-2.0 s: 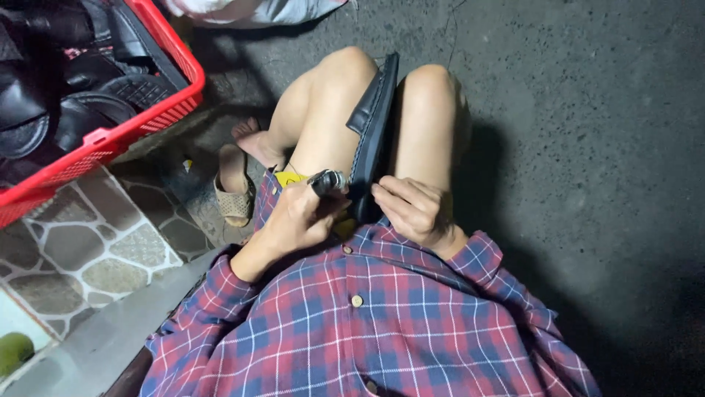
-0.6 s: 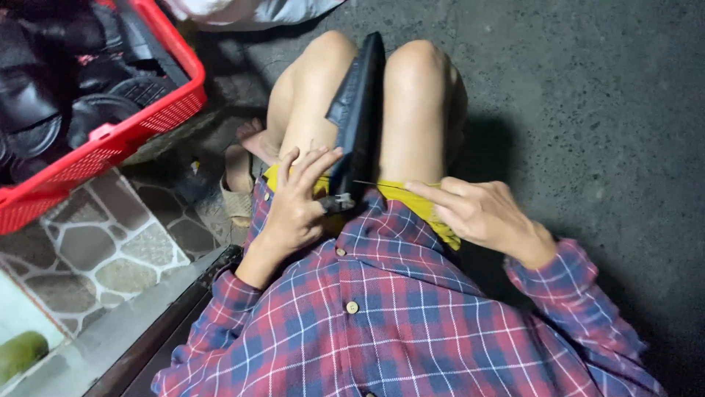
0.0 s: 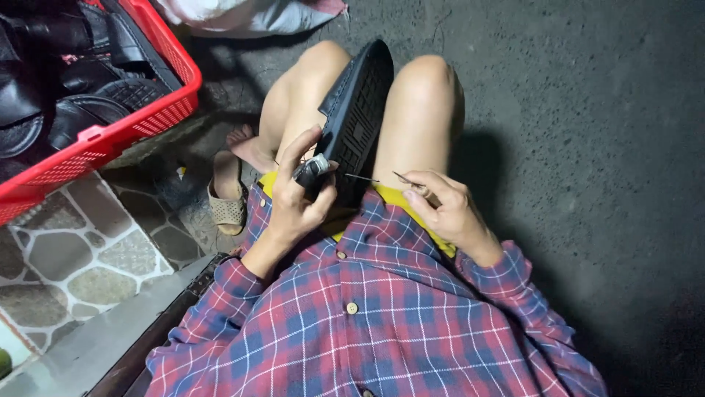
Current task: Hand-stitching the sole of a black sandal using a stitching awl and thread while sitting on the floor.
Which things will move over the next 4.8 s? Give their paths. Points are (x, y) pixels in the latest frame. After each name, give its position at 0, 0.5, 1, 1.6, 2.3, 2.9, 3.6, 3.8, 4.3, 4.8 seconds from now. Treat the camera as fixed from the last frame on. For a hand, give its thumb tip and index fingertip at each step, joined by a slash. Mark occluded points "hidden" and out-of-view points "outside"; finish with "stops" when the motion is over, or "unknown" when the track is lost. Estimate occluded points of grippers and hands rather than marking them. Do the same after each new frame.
black slide sandal: (357, 119) (349, 117) (350, 118) (349, 119) (353, 127) (352, 129) (374, 139) (375, 136) (352, 132) (357, 127)
wooden-handled stitching awl: (421, 191) (392, 173) (404, 174) (374, 181) (375, 191) (376, 197) (432, 217) (438, 213) (382, 202) (390, 194)
black stitching thread: (361, 178) (356, 175) (359, 177) (382, 171) (405, 166) (395, 153) (415, 199) (417, 198) (298, 167) (271, 186)
left hand: (332, 177)/(336, 166) (343, 175)/(344, 168) (342, 175)/(341, 169) (347, 180)/(346, 169) (331, 202)/(316, 171) (265, 143)/(252, 162) (295, 170)/(303, 186) (302, 154)/(312, 169) (213, 81)/(224, 95) (354, 220)/(316, 194)
right hand: (404, 194)/(400, 178) (365, 175)/(365, 170) (399, 170)/(392, 162) (361, 186)/(355, 172) (624, 197)/(620, 177) (360, 193)/(350, 188) (402, 214)/(395, 208) (407, 215)/(400, 209) (361, 204)/(352, 203) (365, 206)/(358, 197)

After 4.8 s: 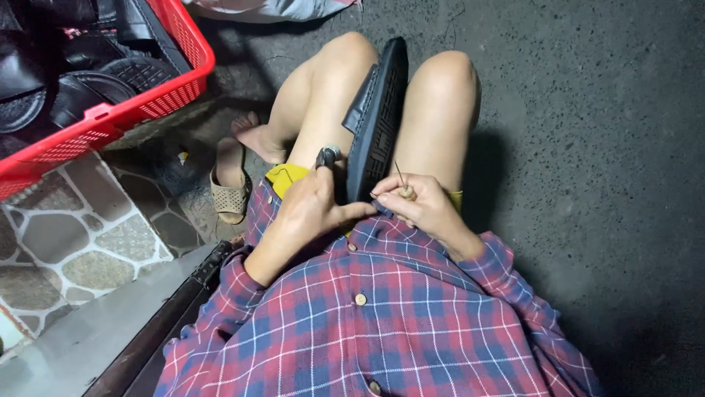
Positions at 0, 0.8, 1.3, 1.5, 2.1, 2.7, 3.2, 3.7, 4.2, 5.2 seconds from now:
black slide sandal: (377, 121) (366, 111) (369, 116) (365, 120) (358, 121) (355, 126) (356, 120) (355, 121) (366, 130) (363, 124)
black stitching thread: (286, 176) (435, 167) (441, 157) (434, 151) (334, 215) (325, 215) (313, 179) (318, 212) (327, 160) (335, 217)
left hand: (368, 215)/(330, 187) (338, 187)/(320, 169) (337, 196)/(328, 173) (332, 202)/(336, 169) (341, 198)/(345, 172) (328, 191)/(329, 174) (312, 145)/(301, 150) (309, 184)/(310, 186) (309, 147)/(308, 145) (347, 211)/(336, 129)
right hand: (380, 201)/(373, 192) (368, 187)/(343, 166) (373, 187)/(348, 167) (378, 188)/(352, 170) (353, 178)/(341, 169) (354, 183)/(346, 175) (356, 183)/(348, 174) (357, 185)/(349, 177) (379, 194)/(361, 185) (363, 184)/(357, 182)

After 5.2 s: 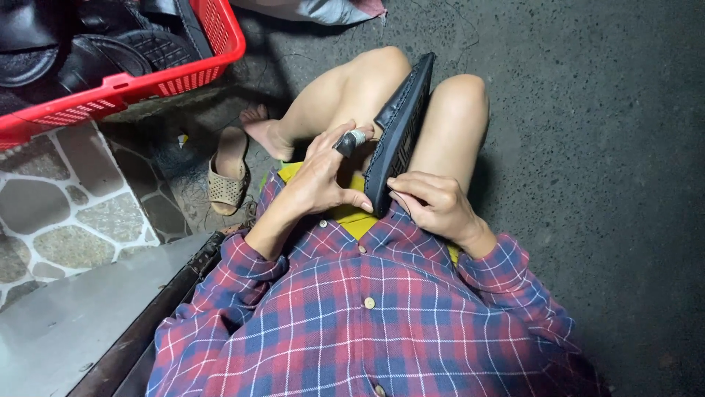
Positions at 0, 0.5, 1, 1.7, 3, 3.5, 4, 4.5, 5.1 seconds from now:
black slide sandal: (399, 132) (400, 137) (406, 136) (404, 137) (410, 140) (407, 129) (412, 124) (401, 125) (405, 128)
wooden-handled stitching awl: hidden hidden hidden hidden hidden hidden (457, 214) (425, 189) (433, 206)
black stitching thread: (355, 219) (355, 178) (349, 183) (362, 179) hidden hidden (392, 215) (387, 199) (401, 196)
left hand: (368, 214)/(368, 134) (358, 172)/(350, 156) (322, 191)/(303, 197) (344, 200)/(339, 184) (368, 224)/(358, 227) (383, 224)/(394, 188) (377, 209)/(373, 133) (303, 167)/(292, 171) (393, 227)/(368, 160)
right hand: (392, 190)/(387, 187) (392, 196)/(390, 192) (398, 196)/(398, 191) (396, 196)/(391, 193) (423, 215)/(402, 199) (407, 217)/(390, 198) (449, 226)/(440, 194) (413, 202)/(407, 181) (419, 206)/(409, 176)

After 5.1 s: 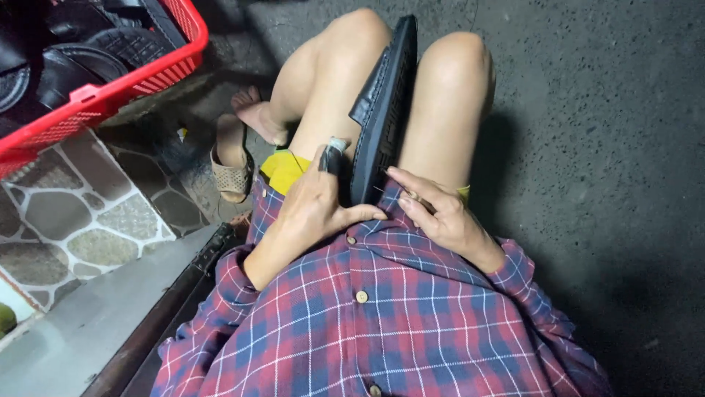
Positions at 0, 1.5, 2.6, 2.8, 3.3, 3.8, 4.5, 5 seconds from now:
black slide sandal: (381, 112) (372, 112) (370, 115) (368, 114) (375, 118) (397, 113) (387, 109) (383, 111)
black stitching thread: (381, 191) (271, 163) (312, 191) (324, 219) (332, 185) (353, 185) (382, 185) (387, 186)
left hand: (378, 222)/(346, 151) (353, 202)/(339, 190) (292, 213)/(289, 215) (312, 208)/(323, 200) (331, 194)/(324, 174) (362, 195)/(351, 150) (368, 197)/(348, 121) (381, 206)/(357, 135)
right hand: (402, 199)/(388, 168) (379, 187)/(357, 176) (362, 188)/(357, 182) (361, 189)/(356, 184) (368, 192)/(359, 187) (468, 204)/(441, 191) (436, 201)/(425, 196) (399, 191)/(388, 184)

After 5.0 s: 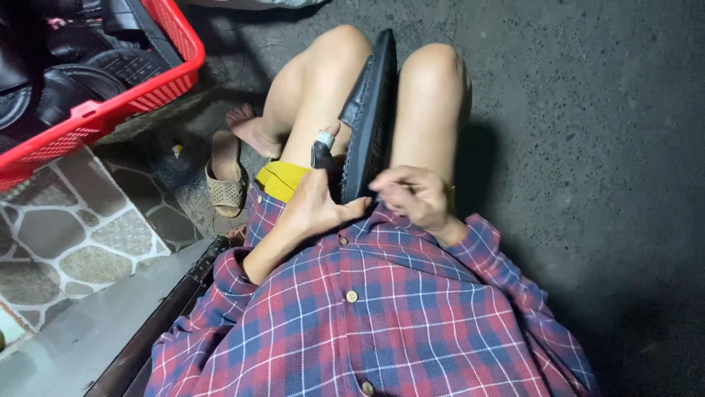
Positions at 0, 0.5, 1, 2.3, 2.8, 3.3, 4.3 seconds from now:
wooden-handled stitching awl: hidden hidden (423, 196) (466, 230) (504, 177) (549, 177) (437, 145)
black stitching thread: (377, 188) (382, 189) (387, 189) (434, 164) (413, 176) (424, 167) (412, 113)
left hand: (371, 207)/(346, 141) (367, 209)/(338, 128) (344, 217)/(335, 207) (360, 203)/(338, 168) (359, 200)/(342, 159) (362, 198)/(341, 165) (373, 197)/(355, 164)
right hand: (388, 191)/(377, 184) (673, 220)/(626, 191) (395, 205)/(397, 196) (473, 232)/(469, 232) (508, 156)/(509, 177) (514, 159)/(522, 140) (431, 131)/(431, 159)

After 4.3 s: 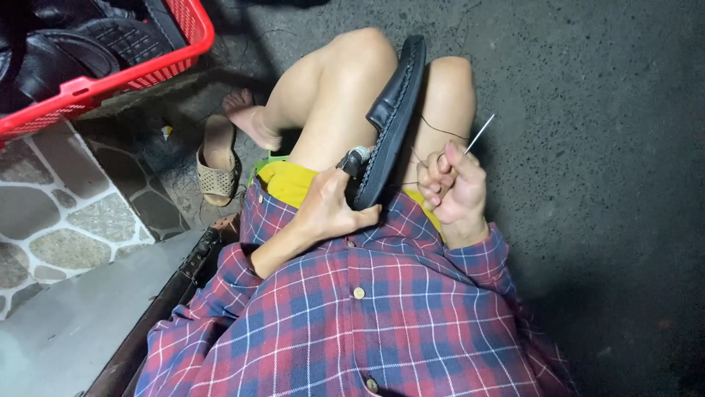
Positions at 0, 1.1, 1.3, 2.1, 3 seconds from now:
black slide sandal: (392, 124) (390, 106) (348, 92) (318, 90) (325, 97)
wooden-handled stitching awl: (454, 163) (518, 166) (497, 112) (491, 87) (467, 117)
black stitching thread: (432, 128) (495, 113) (471, 82) (447, 110) (408, 55)
left hand: (385, 210)/(370, 174) (272, 48)/(295, 71) (269, 54)/(254, 48) (248, 88)/(235, 75) (256, 106)/(237, 84)
right hand: (450, 149)/(445, 176) (477, 184)/(482, 120) (468, 99)/(463, 83) (470, 83)/(488, 69) (446, 98)/(439, 78)

